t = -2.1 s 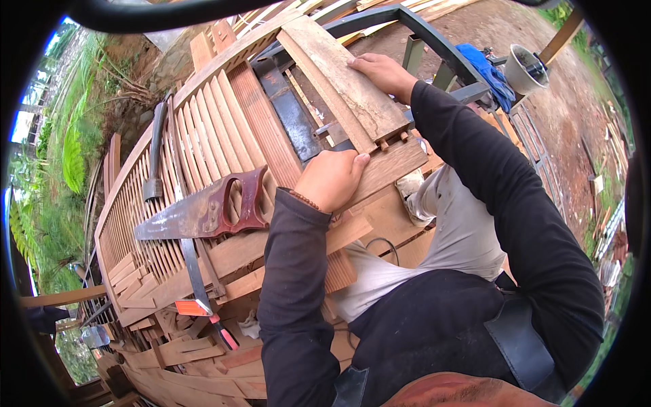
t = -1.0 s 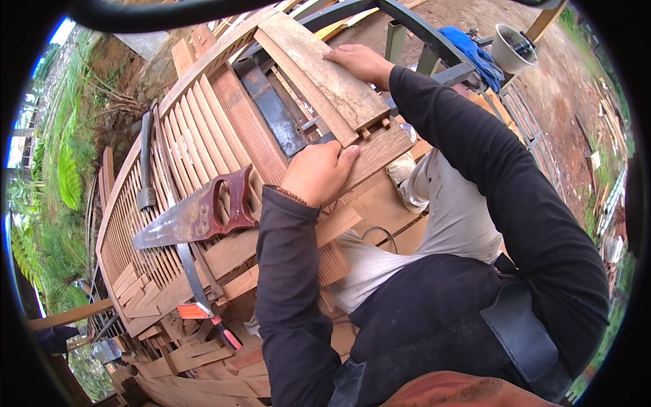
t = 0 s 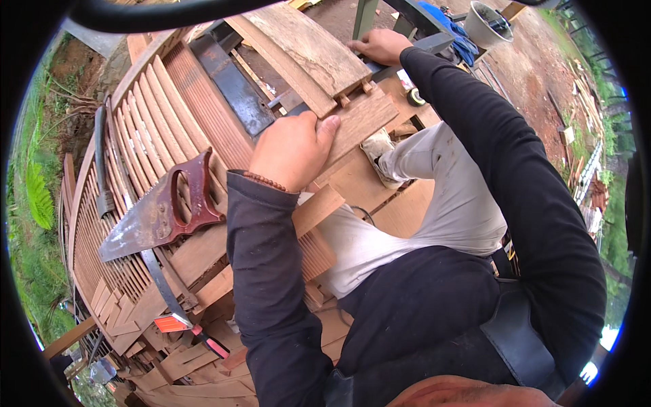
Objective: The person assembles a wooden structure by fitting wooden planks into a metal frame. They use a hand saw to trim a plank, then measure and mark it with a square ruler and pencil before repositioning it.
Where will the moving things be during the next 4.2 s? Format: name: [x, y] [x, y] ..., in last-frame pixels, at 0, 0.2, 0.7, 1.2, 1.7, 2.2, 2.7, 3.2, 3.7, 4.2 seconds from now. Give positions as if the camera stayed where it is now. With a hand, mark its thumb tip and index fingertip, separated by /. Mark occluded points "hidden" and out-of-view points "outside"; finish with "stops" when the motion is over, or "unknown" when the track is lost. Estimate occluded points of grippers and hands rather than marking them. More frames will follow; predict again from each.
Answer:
left hand: [334, 118]/[309, 137] [333, 118]/[308, 136] [332, 123]/[307, 137] [330, 133]/[310, 133] [324, 150]/[299, 147] [330, 132]/[287, 127] [334, 131]/[299, 129] [341, 129]/[305, 125] [335, 106]/[291, 98] [325, 70]/[257, 79]
right hand: [351, 46]/[366, 45] [349, 43]/[364, 45] [354, 48]/[363, 53] [321, 65]/[322, 64] [330, 94]/[331, 93] [313, 77]/[314, 84] [323, 56]/[317, 81] [331, 58]/[328, 81] stops

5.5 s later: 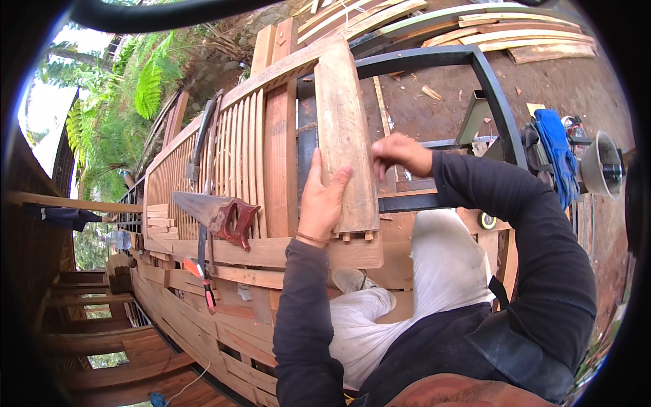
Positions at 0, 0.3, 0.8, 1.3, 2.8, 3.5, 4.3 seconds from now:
wooden plank with tenons: [345, 136] [346, 134] [346, 138] [354, 133] [357, 132] [364, 130] [366, 133]
left hand: [347, 167]/[323, 151] [350, 163]/[323, 148] [352, 164]/[319, 148] [350, 158]/[342, 146] [350, 146]/[349, 156] [352, 146]/[353, 151] [354, 148]/[355, 155]
right hand: [373, 145]/[374, 168] [410, 57]/[402, 70] [398, 38]/[395, 51] [346, 54]/[339, 63] [351, 76]/[344, 86] [361, 80]/[352, 89] [365, 84]/[355, 92]

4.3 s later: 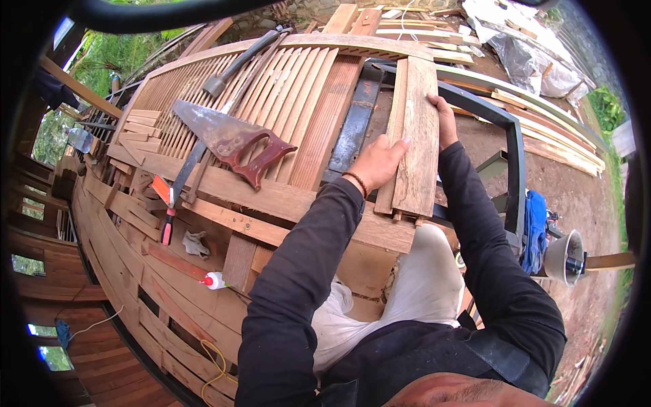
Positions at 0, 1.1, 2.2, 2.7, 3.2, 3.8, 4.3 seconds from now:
wooden plank with tenons: [414, 133] [414, 135] [196, 318] [246, 303] [257, 284] [267, 270] [267, 272]
hand saw with reddish-brown handle: [224, 136] [224, 136] [224, 136] [224, 136] [224, 136] [224, 136] [211, 127]
left hand: [405, 139]/[393, 147] [415, 142]/[409, 137] [231, 366]/[201, 351] [261, 351]/[226, 335] [265, 331]/[233, 316] [269, 325]/[237, 307] [272, 327]/[235, 314]
right hand: [430, 95]/[414, 96] [428, 96]/[407, 95] [362, 146]/[357, 143] [367, 146]/[362, 142] [264, 76]/[254, 65] [230, 76]/[218, 71] [264, 139]/[248, 130]

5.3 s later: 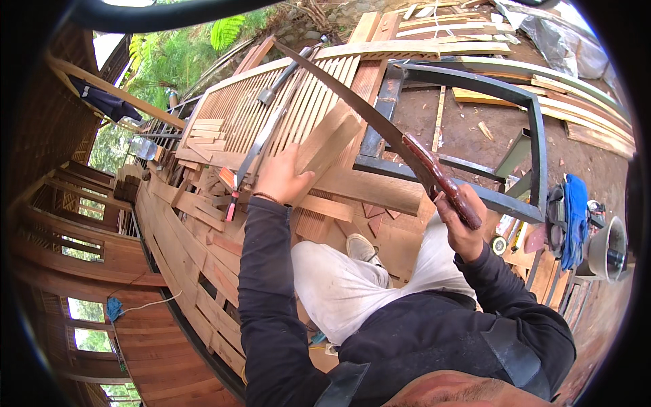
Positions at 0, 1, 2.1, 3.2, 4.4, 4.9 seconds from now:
wooden plank with tenons: [315, 155] [299, 170] [296, 171] [299, 170] [300, 167] [298, 163]
hand saw with reddish-brown handle: [371, 116] [388, 137] [396, 150] [399, 161] [406, 165] [390, 136]
left hand: [310, 173]/[299, 145] [356, 117]/[349, 117] [353, 116]/[348, 117] [351, 115]/[347, 118] [350, 111]/[344, 115] [355, 111]/[348, 116]
right hand: [436, 203]/[442, 198] [432, 229]/[440, 223] [440, 245]/[448, 236] [442, 256]/[450, 251] [451, 255]/[456, 250] [436, 233]/[441, 228]

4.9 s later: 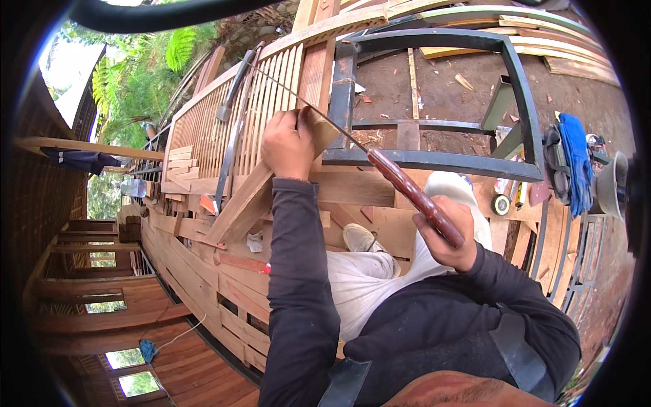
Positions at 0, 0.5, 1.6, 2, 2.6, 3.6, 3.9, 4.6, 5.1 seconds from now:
wooden plank with tenons: [258, 183] [258, 186] [257, 186] [260, 185] [263, 186] [266, 194] [267, 193] stops
hand saw with reddish-brown handle: [341, 130] [353, 143] [358, 146] [346, 130] [343, 129] [247, 103] [237, 137] stops
left hand: [302, 110]/[297, 117] [291, 109]/[289, 110] [296, 110]/[294, 113] [297, 111]/[295, 113] [313, 113]/[308, 116] [315, 174]/[283, 167] [318, 171]/[284, 169] [312, 163]/[279, 160] [312, 161]/[279, 160]
right hand: [419, 224]/[423, 219] [430, 234]/[432, 229] [441, 235]/[444, 231] [431, 215]/[434, 213] [426, 212]/[432, 211] [320, 108]/[316, 103] [295, 127]/[280, 123] [315, 119]/[314, 126] [312, 113]/[312, 121]

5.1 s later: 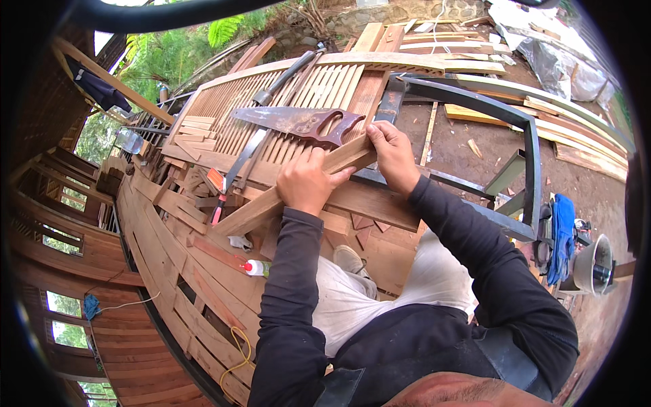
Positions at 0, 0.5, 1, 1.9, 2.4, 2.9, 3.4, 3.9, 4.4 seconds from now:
wooden plank with tenons: [301, 184] [295, 182] [346, 149] [431, 144] [442, 140] [432, 139] stops
left hand: [350, 170]/[319, 157] [343, 170]/[312, 157] [361, 126]/[337, 120] [425, 100]/[432, 111] [433, 98]/[438, 105] [427, 95]/[432, 101] [425, 95]/[429, 100] stops
right hand: [369, 127]/[363, 134] [409, 111]/[400, 116] [432, 131]/[431, 137] [449, 120]/[431, 116] [456, 115]/[439, 119] [447, 112]/[432, 116] [445, 114]/[432, 115] stops

